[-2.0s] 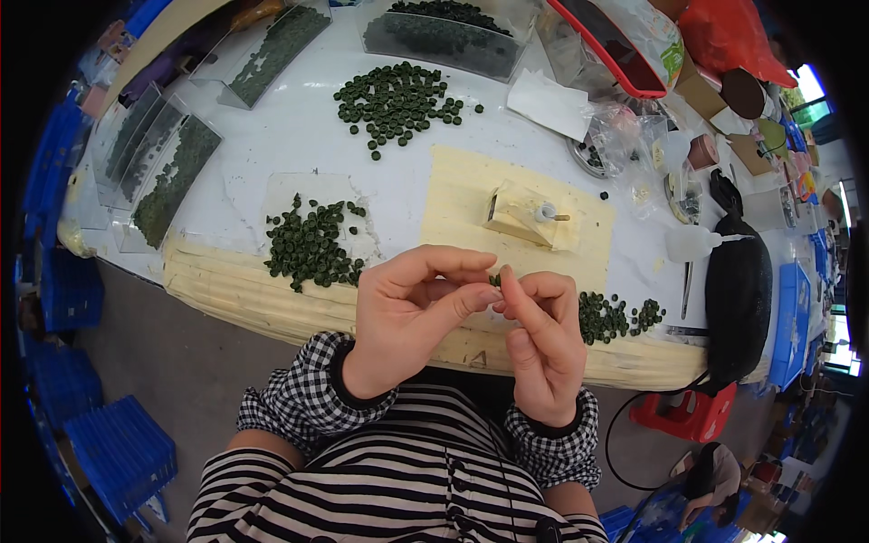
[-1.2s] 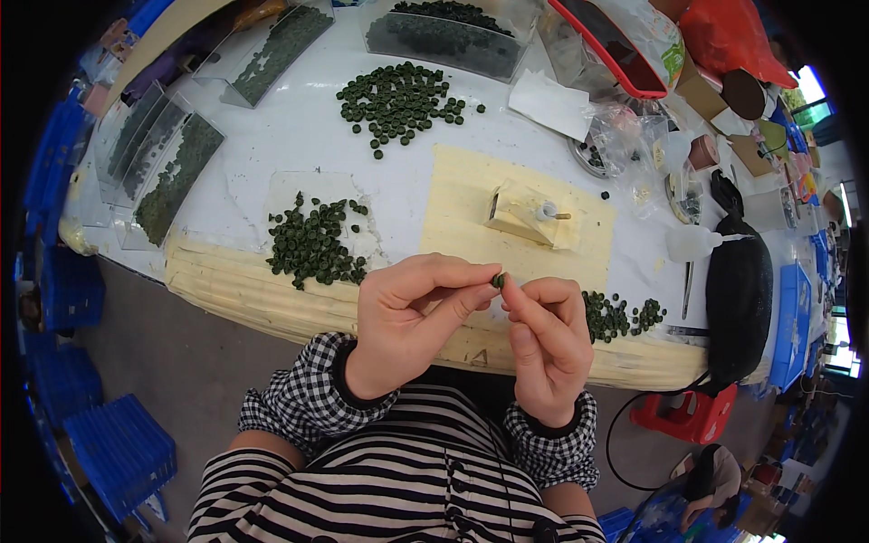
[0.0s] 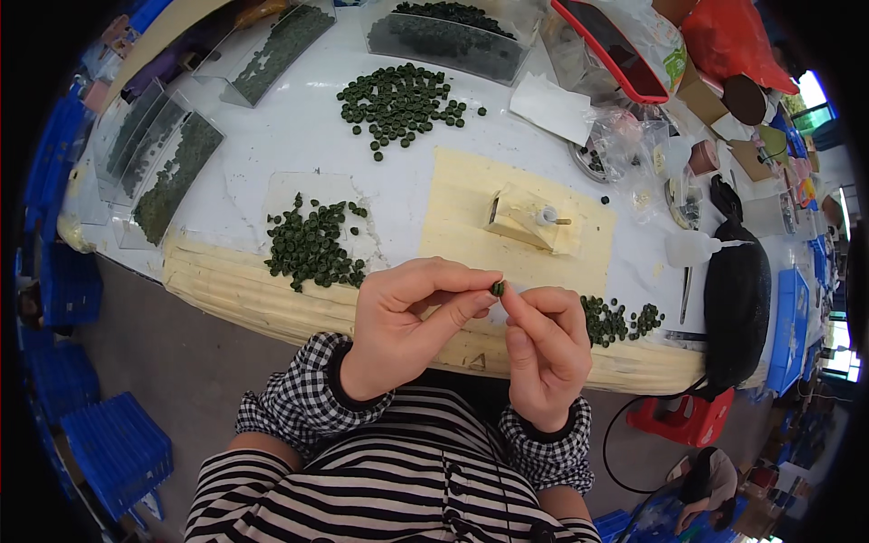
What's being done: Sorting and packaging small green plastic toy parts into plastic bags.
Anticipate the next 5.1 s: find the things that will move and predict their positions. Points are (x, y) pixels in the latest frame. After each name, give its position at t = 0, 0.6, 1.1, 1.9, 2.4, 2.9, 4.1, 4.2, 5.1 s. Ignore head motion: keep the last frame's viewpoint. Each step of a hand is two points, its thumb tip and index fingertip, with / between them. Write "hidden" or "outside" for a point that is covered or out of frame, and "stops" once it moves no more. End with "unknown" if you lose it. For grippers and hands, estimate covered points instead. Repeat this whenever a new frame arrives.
small green plastic toy part: (497, 289) (500, 290) (495, 290) (498, 285) (494, 287) (489, 284) (492, 289) (491, 287) (494, 263)
thin glue applicator needle: (562, 221) (562, 221) (562, 221) (562, 221) (562, 221) (562, 221) (562, 221) (562, 221) (594, 253)
left hand: (480, 306)/(494, 277) (483, 300)/(498, 281) (477, 300)/(491, 281) (479, 299)/(493, 275) (479, 298)/(495, 276) (473, 297)/(488, 275) (474, 301)/(490, 279) (475, 298)/(491, 276) (470, 265)/(498, 252)
right hand: (504, 327)/(504, 289) (508, 326)/(504, 289) (502, 324)/(502, 291) (503, 323)/(506, 287) (505, 321)/(503, 288) (497, 322)/(497, 289) (499, 328)/(498, 290) (499, 328)/(500, 290) (601, 256)/(617, 243)

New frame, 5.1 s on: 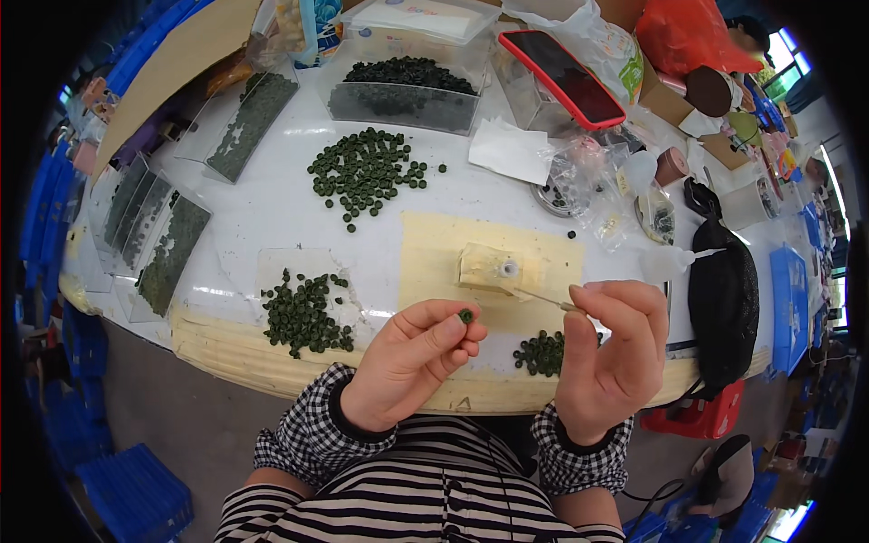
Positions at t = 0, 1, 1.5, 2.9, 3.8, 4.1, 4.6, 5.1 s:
small green plastic toy part: (466, 316) (470, 321) (461, 318) (434, 327) (433, 328) (433, 329) (435, 342) (435, 339)
thin glue applicator needle: (551, 301) (511, 311) (521, 266) (520, 275) stops
left hand: (444, 322)/(469, 306) (449, 321)/(473, 311) (449, 330)/(452, 310) (406, 347)/(423, 323) (418, 356)/(434, 326) (416, 342)/(420, 314) (424, 352)/(438, 325) (423, 348)/(439, 320)
right hand: (558, 304)/(571, 290) (531, 299)/(532, 292) (524, 277)/(533, 256) (543, 353)/(547, 338) (543, 353)/(546, 340) (540, 353)/(543, 341) (535, 356)/(538, 344) (528, 359)/(528, 348)

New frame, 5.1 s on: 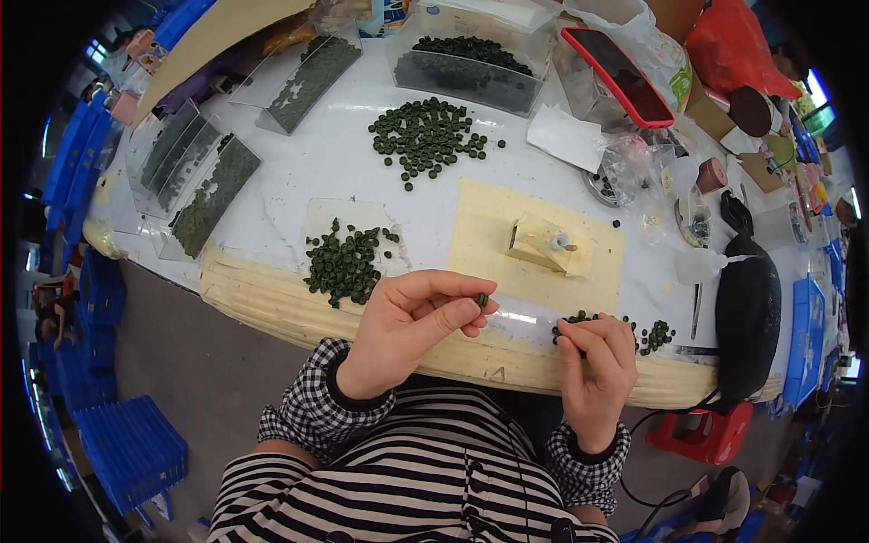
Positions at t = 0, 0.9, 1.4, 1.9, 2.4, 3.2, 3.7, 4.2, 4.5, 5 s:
small green plastic toy part: (482, 300) (469, 295) (465, 273) stops
small green plastic disc: hidden hidden hidden hidden hidden (550, 317) (549, 307) (533, 311) stops
left hand: (468, 308)/(487, 284) (457, 305)/(470, 280) (394, 281)/(392, 265) (387, 277)/(386, 260) (390, 244)/(389, 231) (509, 307)/(530, 295) (509, 312)/(528, 290) (510, 325)/(521, 302) (510, 326)/(521, 300) (509, 322)/(527, 295)
right hand: (563, 338)/(566, 326) (565, 344)/(573, 332) (546, 332)/(553, 322) (550, 322)/(556, 320) (552, 326)/(558, 318) (547, 329)/(549, 310) (546, 318)/(553, 302) (531, 321)/(542, 307) (533, 323)/(541, 305) (530, 329)/(537, 305)

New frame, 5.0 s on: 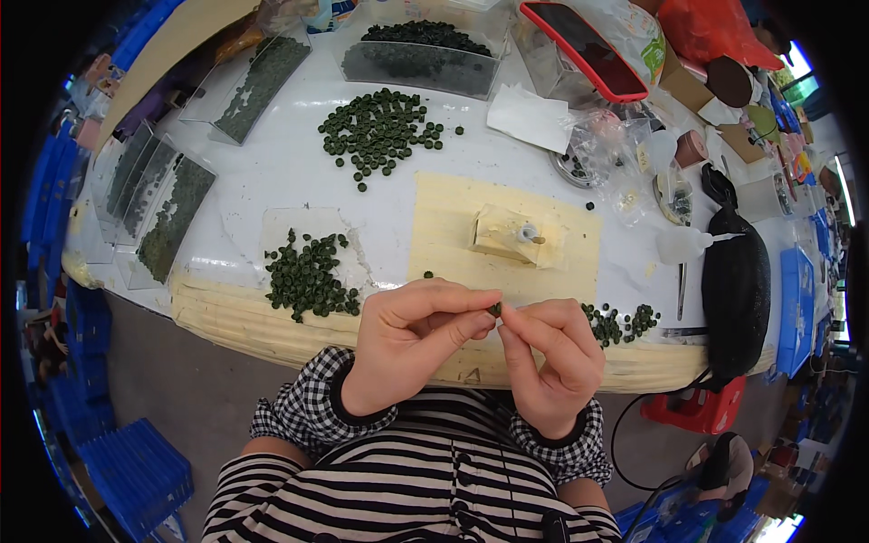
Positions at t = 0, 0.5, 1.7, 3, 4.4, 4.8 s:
small green plastic toy part: (493, 311) (489, 312) (491, 316) (468, 299) stops
small green plastic disc: (497, 310) (493, 310) (494, 315) (472, 299) stops
left hand: (478, 323)/(495, 294) (473, 325)/(484, 304) (472, 321)/(485, 305) (442, 294)/(467, 288) (454, 309)/(473, 297) (446, 303)/(468, 294)
right hand: (501, 328)/(505, 304) (498, 329)/(495, 309) (497, 340)/(495, 313) (491, 335)/(490, 305) (494, 338)/(490, 304) (488, 334)/(482, 304)

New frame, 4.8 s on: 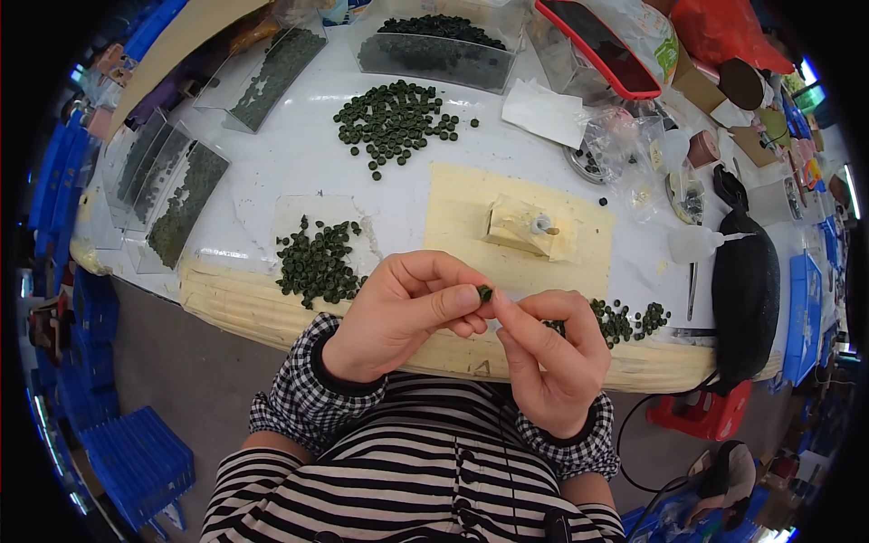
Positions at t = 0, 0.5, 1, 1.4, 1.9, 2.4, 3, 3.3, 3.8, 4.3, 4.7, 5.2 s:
small green plastic toy part: (483, 293) (489, 294) (492, 290) (494, 293) (492, 290) (492, 295) (492, 291) (493, 293) (493, 293) (493, 299) (492, 299) (478, 270)
small green plastic disc: (486, 293) (492, 293) (496, 290) (497, 291) (496, 290) (495, 294) (496, 291) (496, 293) (495, 291) (496, 299) (495, 299) (481, 270)
left hand: (459, 291)/(481, 283) (473, 304)/(486, 283) (476, 299)/(485, 279) (472, 299)/(486, 282) (473, 302)/(483, 283) (470, 303)/(486, 285) (471, 303)/(485, 282) (470, 306)/(483, 283) (471, 306)/(485, 282) (473, 309)/(485, 288) (474, 310)/(485, 290) (454, 273)/(477, 259)
right hand: (499, 325)/(496, 293) (495, 321)/(493, 289) (499, 322)/(500, 287) (502, 325)/(496, 293) (496, 323)/(497, 288) (492, 325)/(490, 297) (494, 322)/(494, 290) (495, 322)/(493, 291) (495, 322)/(492, 291) (495, 330)/(490, 299) (496, 329)/(491, 300) (564, 254)/(577, 230)

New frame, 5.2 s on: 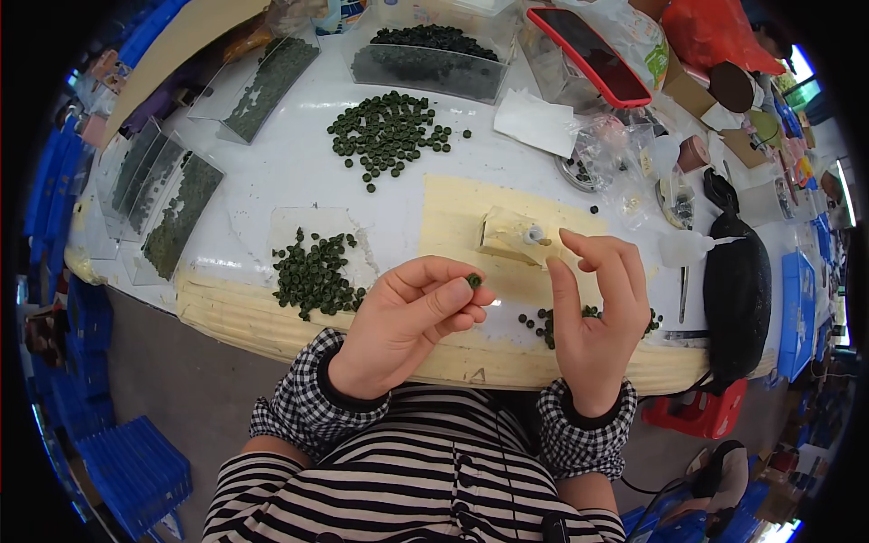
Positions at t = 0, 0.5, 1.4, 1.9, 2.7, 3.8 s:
thin glue applicator needle: (545, 242) (537, 293) (561, 250) (542, 242) stops
left hand: (449, 284)/(471, 270) (452, 291)/(476, 279) (460, 290)/(471, 276) (461, 297)/(470, 271) (460, 302)/(469, 276) (466, 303)/(478, 280)
right hand: (556, 263)/(569, 239) (559, 291)/(565, 278) (577, 254)/(588, 252) (557, 264)/(570, 232) (491, 329)/(484, 287) (494, 329)/(489, 289)

